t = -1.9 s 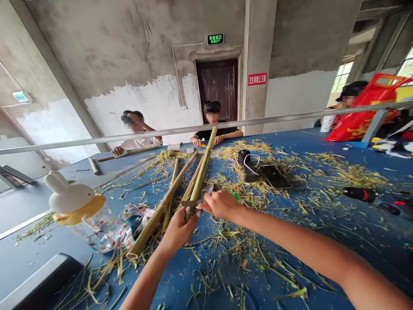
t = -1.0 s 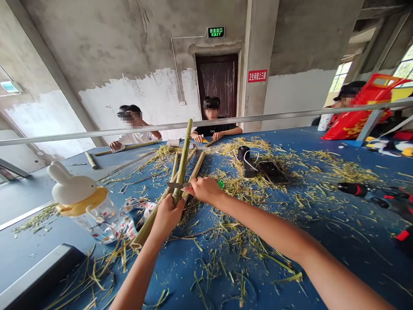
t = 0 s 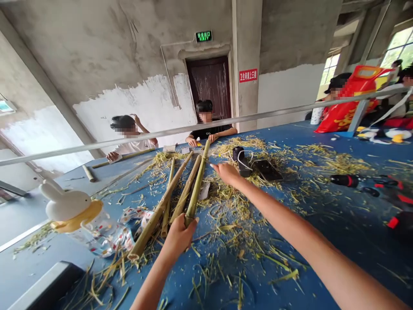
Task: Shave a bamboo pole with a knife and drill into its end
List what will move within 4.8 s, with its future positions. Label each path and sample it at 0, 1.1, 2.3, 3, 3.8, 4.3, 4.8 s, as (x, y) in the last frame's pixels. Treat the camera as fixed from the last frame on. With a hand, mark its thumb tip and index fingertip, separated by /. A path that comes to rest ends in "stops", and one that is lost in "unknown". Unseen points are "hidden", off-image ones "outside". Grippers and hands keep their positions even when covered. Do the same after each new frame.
green bamboo pole: (197, 183) (200, 176) (206, 178) (202, 175) (211, 179) (212, 188) (205, 182)
green-handled knife: (218, 168) (215, 174) (215, 180) (206, 199) (225, 168) (226, 166) (204, 208)
left hand: (197, 218)/(189, 226) (203, 217)/(193, 229) (208, 218)/(198, 229) (205, 217)/(196, 226) (209, 225)/(201, 232) (212, 228)/(203, 235) (208, 226)/(199, 235)
right hand: (206, 169)/(213, 177) (208, 177)/(214, 185) (209, 178)/(216, 180) (200, 206)/(210, 201) (219, 170)/(223, 175) (218, 173)/(224, 179) (201, 202)/(211, 201)

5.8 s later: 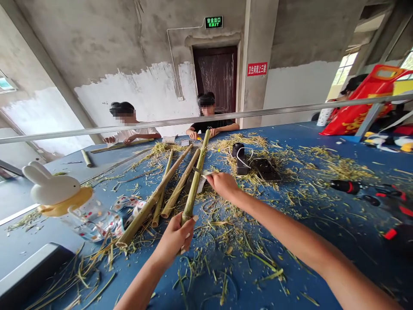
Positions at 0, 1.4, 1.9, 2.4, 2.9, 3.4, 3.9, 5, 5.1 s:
green bamboo pole: (196, 179) (239, 196) (208, 179) (206, 169) (209, 166) (203, 166) (198, 165) (200, 174) (202, 175)
green-handled knife: (210, 177) (247, 170) (244, 191) (245, 190) (224, 201) (218, 188) (224, 175) (214, 190) (214, 191)
left hand: (200, 214)/(189, 225) (230, 256)/(215, 262) (209, 213)/(211, 213) (216, 201)/(210, 205) (213, 207)/(210, 211) (216, 208)/(207, 213) (210, 200)/(204, 203) (208, 208)/(206, 204) (209, 208)/(206, 206)
right hand: (201, 184)/(210, 186) (224, 170)/(231, 182) (239, 193)/(240, 193) (238, 192)/(243, 194) (217, 205)/(228, 205) (216, 181)/(224, 182) (220, 179)/(226, 180) (208, 194)/(219, 192) (207, 195)/(219, 191)

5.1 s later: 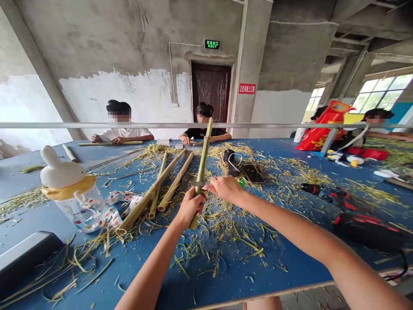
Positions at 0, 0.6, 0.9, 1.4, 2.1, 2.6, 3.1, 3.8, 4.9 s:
green bamboo pole: (202, 169) (207, 170) (199, 165) (192, 168) (195, 171) (198, 170) (203, 171) (188, 171) (187, 175)
green-handled knife: (210, 184) (219, 150) (207, 179) (203, 160) (202, 176) (204, 182) (208, 186) (200, 181) (198, 166)
left hand: (206, 196)/(204, 195) (207, 185)/(204, 196) (204, 188)/(196, 195) (199, 186)/(194, 191) (201, 189)/(195, 194) (201, 191)/(196, 197) (204, 191)/(200, 199) (198, 184)/(197, 186) (191, 185)/(190, 196)
right hand: (205, 186)/(214, 185) (214, 152)/(220, 160) (200, 183)/(209, 182) (197, 161)/(207, 162) (195, 176)/(204, 174) (195, 186)/(206, 183) (201, 186)/(211, 185) (194, 180)/(204, 180) (197, 160)/(205, 166)

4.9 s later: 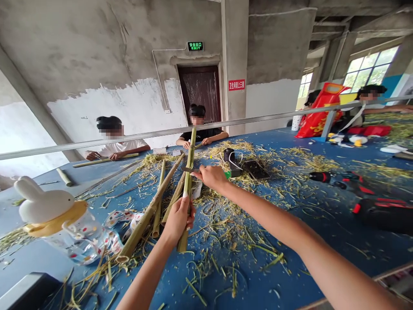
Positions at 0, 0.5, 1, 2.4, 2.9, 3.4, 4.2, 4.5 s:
green bamboo pole: (188, 183) (198, 189) (199, 192) (199, 197) (200, 192) (194, 193) (197, 195) (196, 197)
green-handled knife: (199, 171) (214, 162) (215, 172) (205, 193) (211, 182) (209, 169) (209, 182) (208, 183)
left hand: (194, 195)/(195, 206) (197, 200)/(198, 214) (200, 200)/(202, 214) (202, 205)/(201, 218) (201, 203)/(202, 216) (195, 202)/(196, 215) (199, 202)/(200, 217) (198, 204)/(199, 218)
right hand: (197, 166)/(207, 170) (205, 167)/(214, 172) (211, 172)/(218, 177) (205, 177)/(212, 184) (205, 185)/(215, 186) (200, 172)/(209, 178) (207, 176)/(213, 181) (207, 172)/(214, 177)

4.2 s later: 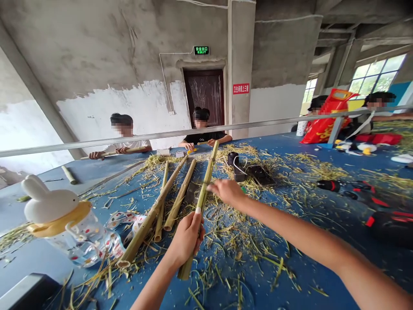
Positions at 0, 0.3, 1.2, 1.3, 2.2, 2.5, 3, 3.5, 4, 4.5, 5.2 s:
green bamboo pole: (201, 200) (200, 202) (205, 203) (207, 204) (205, 202) (206, 204) (202, 198) (213, 206) (202, 184) (207, 183) (212, 175)
green-handled knife: (213, 186) (211, 187) (216, 185) (219, 183) (217, 192) (219, 185) (231, 154) (237, 145) (234, 154) (223, 163) (222, 162)
left hand: (203, 208)/(204, 223) (202, 209)/(202, 224) (208, 211)/(208, 226) (208, 211)/(208, 226) (206, 209)/(206, 225) (208, 209)/(207, 226) (201, 206)/(204, 222) (210, 212)/(212, 229) (205, 208)/(212, 208) (218, 215)/(218, 206) (212, 107)/(219, 113)
right hand: (211, 180)/(217, 186) (211, 176)/(217, 181) (217, 178)/(223, 182) (218, 176)/(224, 181) (216, 176)/(223, 181) (214, 178)/(222, 181) (219, 166)/(222, 161) (227, 147)/(228, 153) (230, 153)/(231, 158) (216, 166)/(218, 167) (214, 169)/(206, 168)

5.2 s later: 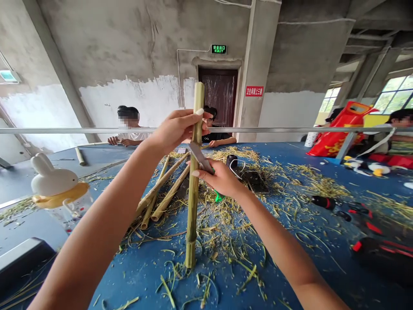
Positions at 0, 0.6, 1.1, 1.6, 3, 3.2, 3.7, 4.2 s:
green bamboo pole: (194, 177) (179, 174) (173, 174) (183, 170) (187, 171) (190, 171) (196, 174) (186, 174)
green-handled knife: (206, 165) (195, 185) (201, 227) (195, 187) (201, 195) (203, 195) (208, 197) (205, 200)
left hand: (200, 112)/(209, 118) (177, 114)/(186, 118) (170, 115)/(177, 122) (182, 114)/(189, 121) (191, 113)/(196, 121) (192, 114)/(199, 121) (206, 114)/(211, 120) (189, 111)/(196, 118)
right hand: (195, 171)/(192, 169) (189, 184)/(198, 190) (191, 222)/(205, 220) (186, 186)/(202, 188) (196, 195)/(208, 195) (197, 197)/(207, 198) (204, 199)/(212, 202) (200, 207)/(212, 205)

